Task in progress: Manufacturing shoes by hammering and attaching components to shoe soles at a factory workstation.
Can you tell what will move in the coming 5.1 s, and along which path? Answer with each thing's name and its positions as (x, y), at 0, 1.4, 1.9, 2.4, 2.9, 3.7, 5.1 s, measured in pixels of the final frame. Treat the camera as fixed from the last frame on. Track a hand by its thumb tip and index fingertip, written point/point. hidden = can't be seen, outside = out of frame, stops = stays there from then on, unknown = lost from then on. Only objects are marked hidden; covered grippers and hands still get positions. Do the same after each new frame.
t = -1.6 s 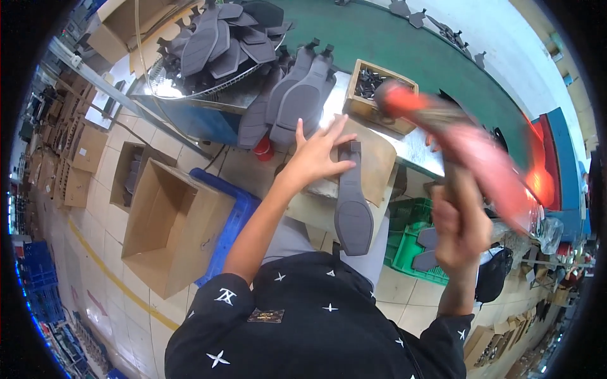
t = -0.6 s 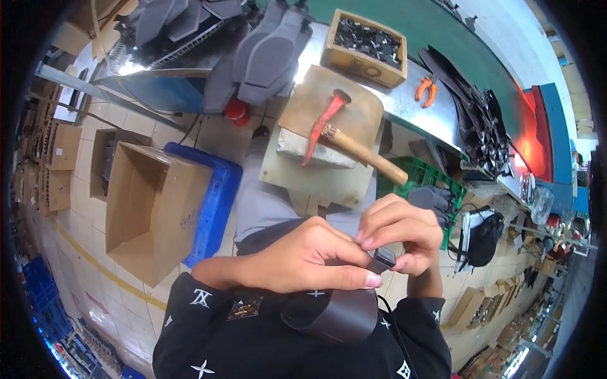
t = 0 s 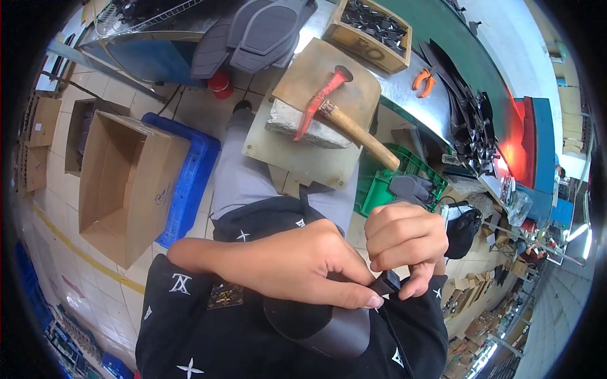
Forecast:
dark gray heeled shoe sole: (343, 324) (359, 320) (353, 302) (350, 289) (353, 293) (353, 296) (338, 284)
orange-handled pliers: (424, 81) (424, 81) (424, 81) (423, 85) (437, 215) (429, 252) (435, 122)
left hand: (361, 309)/(357, 299) (372, 290)/(348, 286) (366, 273)/(360, 270) (371, 257)/(344, 256) (369, 257)/(364, 254) (365, 261)/(363, 257) (356, 253)/(336, 253)
right hand: (397, 298)/(375, 265) (505, 350)/(485, 341) (417, 197)/(416, 193) (419, 66)/(419, 78) (414, 245)/(400, 221) (420, 279)/(411, 259) (426, 135)/(426, 129)

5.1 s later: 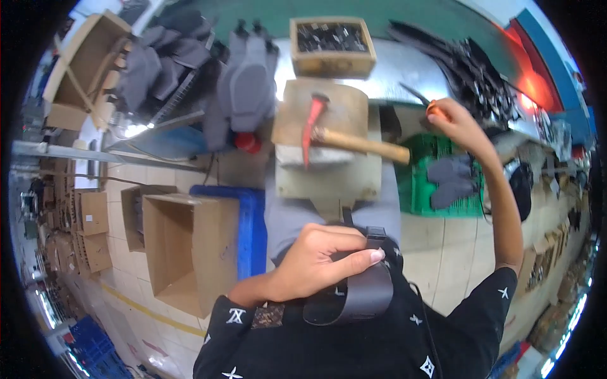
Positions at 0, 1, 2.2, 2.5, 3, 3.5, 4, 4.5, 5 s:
dark gray heeled shoe sole: (366, 289) (219, 70) hidden hidden hidden hidden hidden hidden hidden
orange-handled pliers: (427, 103) (422, 77) stops
stack of gray shoe soles: (247, 81) (242, 83) (165, 20) (159, 50) (151, 54) (165, 58) (172, 45) stops
left hand: (375, 257)/(360, 262) (238, 78)/(204, 93) (104, 61)/(116, 59) (131, 65)/(115, 68) (145, 40)/(142, 43) (132, 64)/(138, 59) (151, 42)/(139, 37) (169, 51)/(163, 35) (189, 51)/(177, 34)
right hand: (431, 119)/(430, 112) (411, 105)/(399, 101) (169, 4)/outside (162, 39)/(187, 22) (162, 41)/(167, 28) (190, 46)/(198, 35) (249, 79)/(247, 68) (464, 155)/(459, 150) (458, 167)/(451, 164)

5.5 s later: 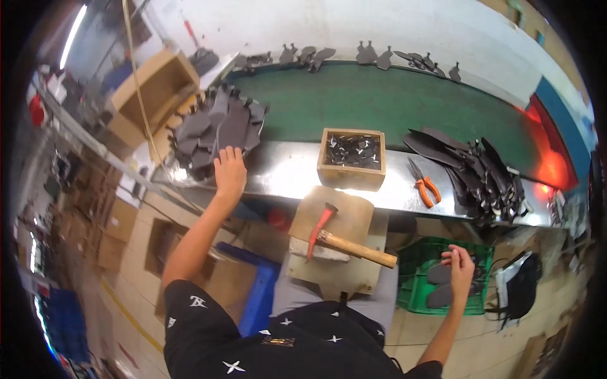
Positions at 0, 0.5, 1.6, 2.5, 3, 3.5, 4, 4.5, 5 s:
stack of gray shoe soles: (230, 121) (230, 121) (234, 118) (222, 132) (218, 140) (213, 142) (226, 136) stops
round wire basket piled with soles: (214, 135) (214, 135) (224, 142) (213, 145) (207, 152) (202, 155) (217, 146) stops
left hand: (242, 164)/(238, 152) (221, 182)/(216, 180) (215, 133)/(203, 157) (200, 147)/(200, 149) (181, 159)/(183, 159) (170, 171)/(162, 171) (187, 152)/(173, 157) (183, 162)/(183, 160) (264, 217)/(269, 208)
right hand: (456, 250)/(451, 247) (446, 255)/(441, 253) (231, 125)/(258, 105) unknown

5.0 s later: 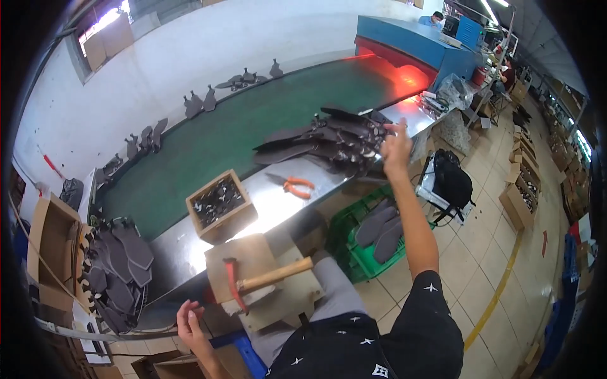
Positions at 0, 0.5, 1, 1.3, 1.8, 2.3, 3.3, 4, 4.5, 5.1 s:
red-headed hammer with wooden handle: (254, 282) (254, 282) (254, 282) (253, 274) (378, 252) (375, 277) (367, 265) (314, 221) (295, 248) (290, 253)
dark gray heeled shoe sole: hidden (274, 144) (278, 246) (229, 341) (259, 295) (226, 282) (245, 299) stops
small black heel tip: hidden hidden hidden hidden hidden hidden hidden (220, 213) (267, 289) (272, 293)
left hand: (189, 309)/(187, 298) (313, 157)/(315, 150) (215, 210)/(170, 163) (193, 293)/(186, 275) (233, 252)/(228, 248) (226, 276)/(213, 264) (207, 206)/(203, 200) (224, 222)/(222, 217) (265, 295)/(256, 288) (266, 298)/(248, 283)
right hand: (393, 125)/(384, 129) (291, 128)/(292, 125) (218, 221)/(207, 196) (286, 280)/(273, 257) (349, 265)/(343, 260) (363, 292)/(363, 297) (361, 280)/(359, 278) (299, 244)/(291, 234) (273, 289)/(269, 278) (278, 292)/(276, 286)

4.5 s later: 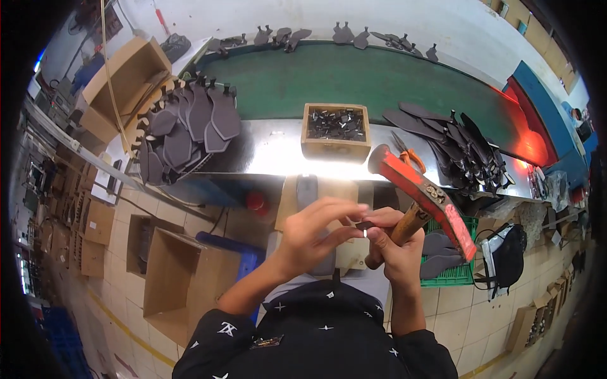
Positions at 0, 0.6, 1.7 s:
red-headed hammer with wooden handle: (417, 208) (407, 211) (340, 178)
dark gray heeled shoe sole: (311, 213) (311, 213) (331, 239)
small black heel tip: (364, 227) (356, 235) (327, 189)
left hand: (357, 232)/(363, 220) (345, 236)/(343, 211) (327, 199)/(324, 184)
right hand: (369, 231)/(369, 219) (363, 237)/(363, 231) (338, 193)/(336, 183)

